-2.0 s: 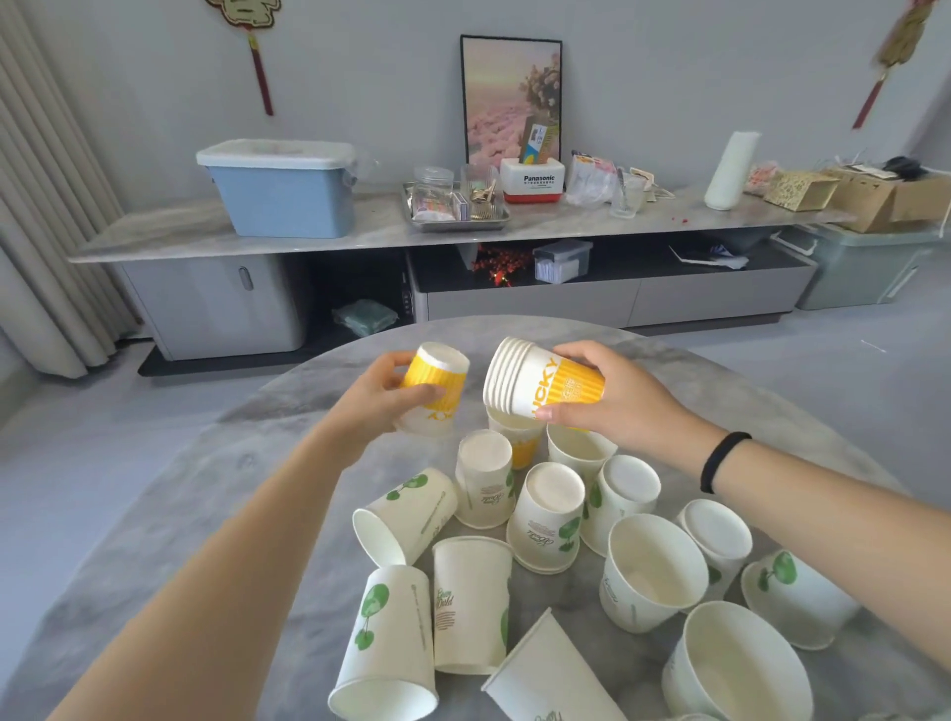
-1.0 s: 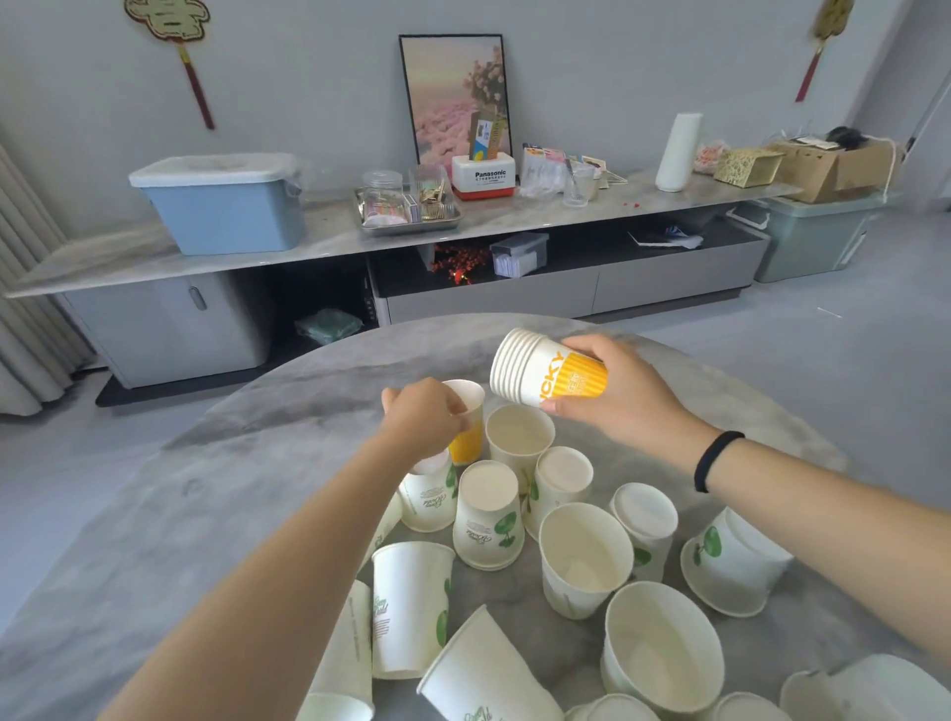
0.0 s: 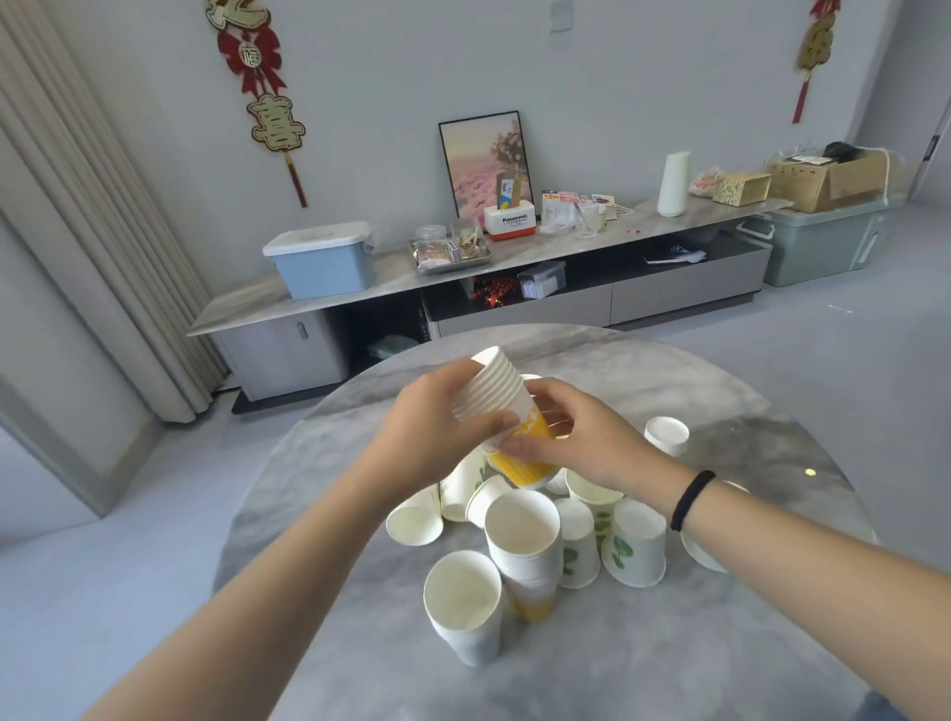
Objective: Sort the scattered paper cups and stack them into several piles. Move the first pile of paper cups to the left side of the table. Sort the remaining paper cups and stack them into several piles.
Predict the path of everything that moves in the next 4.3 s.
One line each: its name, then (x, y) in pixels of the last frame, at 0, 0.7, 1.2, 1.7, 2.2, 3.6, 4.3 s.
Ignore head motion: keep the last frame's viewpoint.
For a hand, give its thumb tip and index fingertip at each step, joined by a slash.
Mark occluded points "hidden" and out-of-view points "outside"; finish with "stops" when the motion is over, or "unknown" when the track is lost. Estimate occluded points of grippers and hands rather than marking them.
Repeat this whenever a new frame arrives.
short stack of yellow paper cups: (505, 416) (521, 500) hidden hidden hidden hidden hidden
tall stack of yellow paper cups: (528, 555) (528, 555) (521, 523) (520, 517) (375, 405) (282, 440) (282, 440)
left hand: (514, 411)/(496, 394) (537, 504)/(520, 523) (495, 478)/(514, 472) (503, 454)/(516, 474) (323, 354)/(364, 366) (375, 477)/(387, 485) (417, 508)/(380, 494)
right hand: (499, 443)/(504, 389) (540, 457)/(517, 472) (536, 460)/(522, 486) (531, 462)/(526, 488) (370, 348)/(379, 383) (419, 469)/(425, 479) (429, 468)/(472, 433)

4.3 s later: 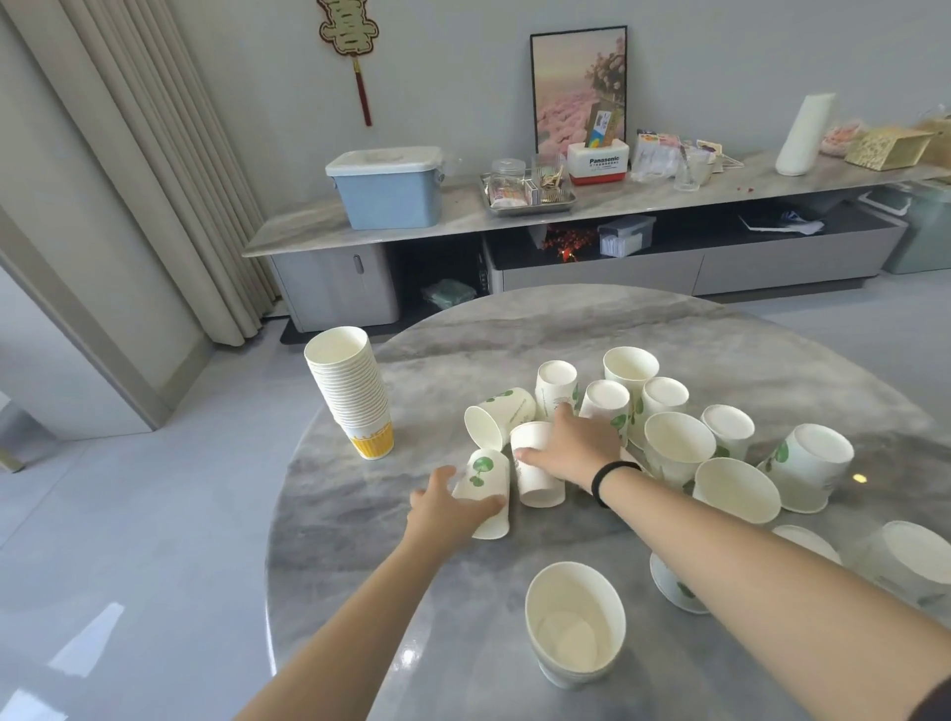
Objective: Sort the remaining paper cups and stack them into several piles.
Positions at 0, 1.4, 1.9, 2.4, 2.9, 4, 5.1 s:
white leaf-print paper cup: (538, 464) (559, 425) (627, 407) (645, 387) (654, 420) (741, 460) (806, 461)
white leaf-print paper cup: (619, 506) (619, 506) (619, 506) (619, 506) (619, 506) (606, 435) hidden
white leaf-print paper cup: (556, 387) (556, 387) (556, 387) (555, 387) (580, 423) hidden hidden
white leaf-print paper cup: (681, 581) (681, 581) (681, 581) (681, 581) (681, 581) (681, 581) (680, 547)
left hand: (501, 492)/(453, 465) (472, 389)/(482, 415) (545, 376)/(549, 387) (574, 395)/(556, 370) (602, 439)/(613, 381) (620, 411)/(619, 427) (708, 549)/(693, 502)
right hand: (516, 447)/(565, 411) (552, 451)/(557, 404) (615, 438)/(625, 383) (634, 414)/(642, 358) (647, 449)/(626, 375) (730, 488)/(729, 410) (805, 481)/(783, 422)

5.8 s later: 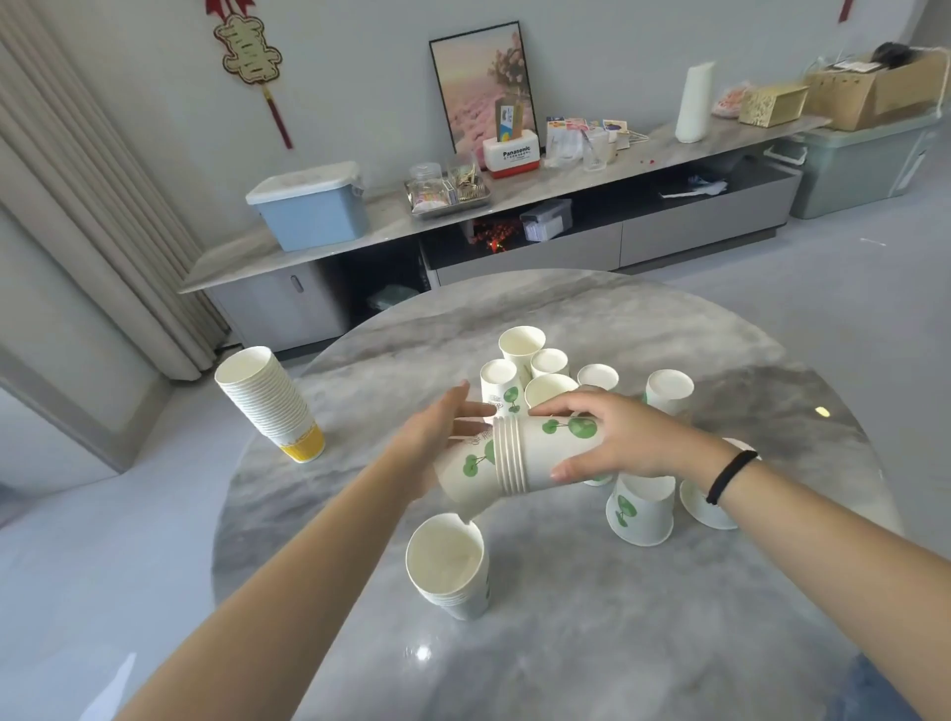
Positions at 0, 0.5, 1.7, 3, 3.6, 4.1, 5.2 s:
stack of white leaf-print cups: (450, 565) (450, 565) (430, 479) (410, 457) stops
white leaf-print paper cup: (547, 450) (513, 463) hidden hidden hidden hidden hidden
white leaf-print paper cup: (501, 385) (501, 385) (501, 385) (504, 380) (501, 387) (535, 358) hidden
white leaf-print paper cup: (593, 443) (593, 443) (593, 443) (578, 358) (557, 393) hidden hidden
left hand: (470, 383)/(498, 414) (481, 439)/(487, 429) (452, 486)/(416, 405) (498, 399)/(484, 358) (526, 393)/(485, 383) (555, 380)/(519, 332) (600, 373)/(565, 342)
right hand: (545, 472)/(526, 408) (510, 487)/(499, 423) (499, 456)/(485, 448) (560, 362)/(585, 311) (542, 416)/(551, 370) (589, 337)/(570, 329) (594, 366)/(596, 340)

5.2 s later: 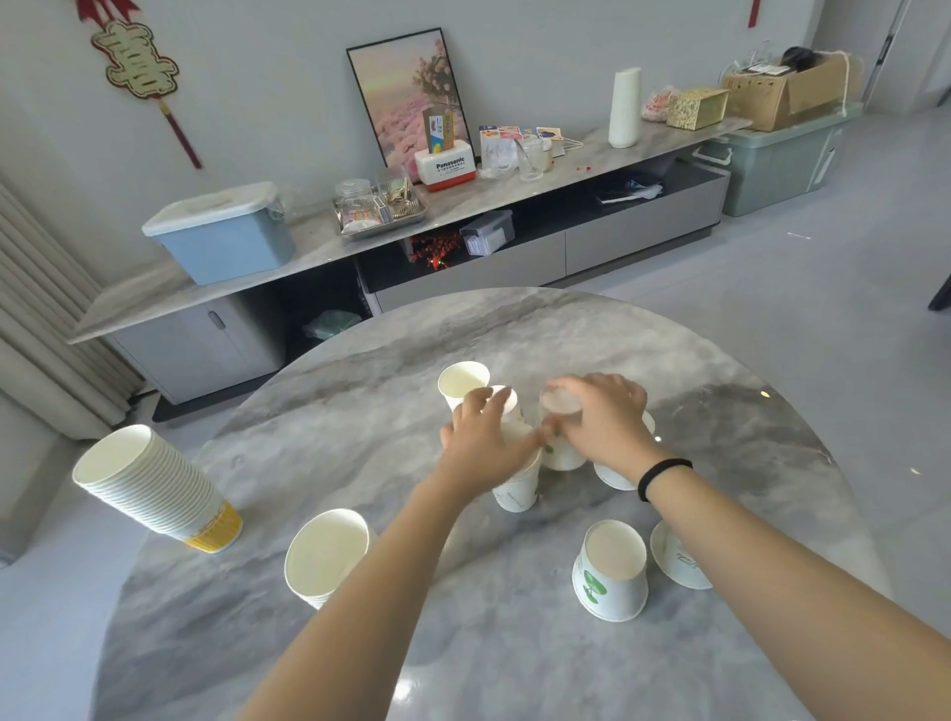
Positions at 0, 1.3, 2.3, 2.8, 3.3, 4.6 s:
white leaf-print paper cup: (462, 384) (462, 384) (462, 384) (456, 388) (460, 376) (505, 420)
white leaf-print paper cup: (504, 401) (504, 401) (504, 401) (499, 403) (544, 376) hidden
white leaf-print paper cup: (624, 458) (576, 396) hidden hidden hidden hidden
left hand: (552, 425)/(511, 385) (515, 433)/(518, 428) (493, 399)/(497, 431) (455, 404)/(451, 397) (466, 378)/(467, 386) (506, 416)/(512, 428)
right hand: (545, 411)/(546, 379) (576, 383)/(585, 338) (521, 394)/(522, 378) (479, 407)/(498, 397) (578, 357)/(574, 370) (585, 437)/(574, 420)

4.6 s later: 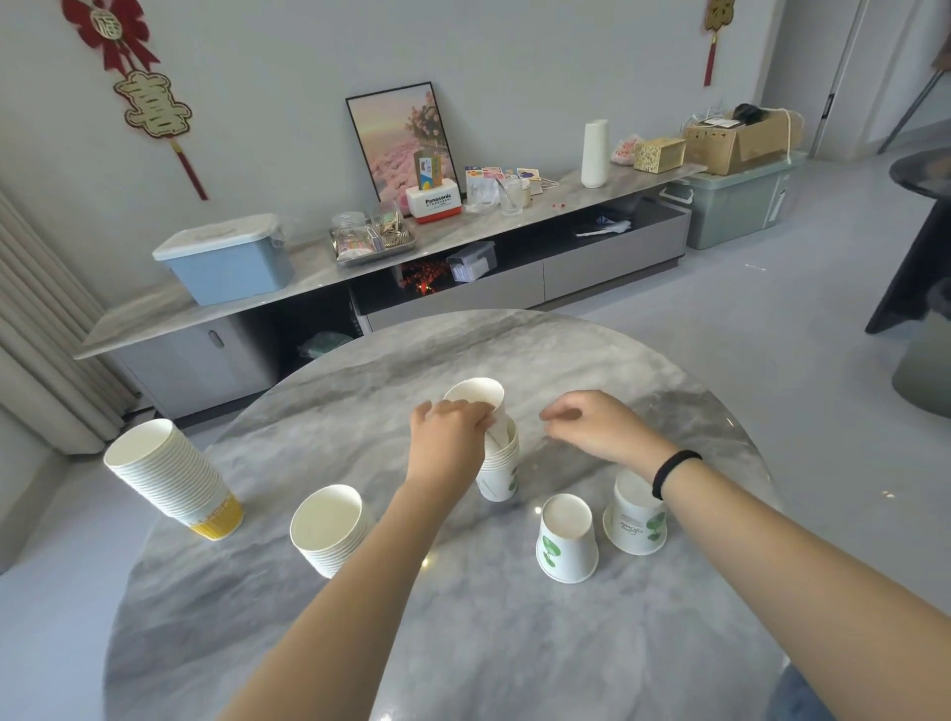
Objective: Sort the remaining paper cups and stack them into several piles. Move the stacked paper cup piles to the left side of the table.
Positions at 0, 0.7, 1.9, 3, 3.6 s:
stack of white leaf-print cups: (333, 529) (333, 529) (333, 529) (333, 529) (337, 576)
white leaf-print paper cup: (498, 465) (498, 465) (498, 465) (380, 413) (354, 495)
white leaf-print paper cup: (566, 537) (546, 483) hidden hidden hidden
white leaf-print paper cup: (636, 511) (636, 511) (533, 419) hidden hidden
left hand: (479, 407)/(484, 419) (491, 449)/(495, 431) (509, 412)/(515, 416) (303, 391)/(331, 367) (255, 496)/(308, 499)
right hand: (542, 423)/(535, 411) (563, 465)/(547, 440) (548, 406)/(536, 403) (377, 392)/(364, 388) (303, 474)/(295, 500)

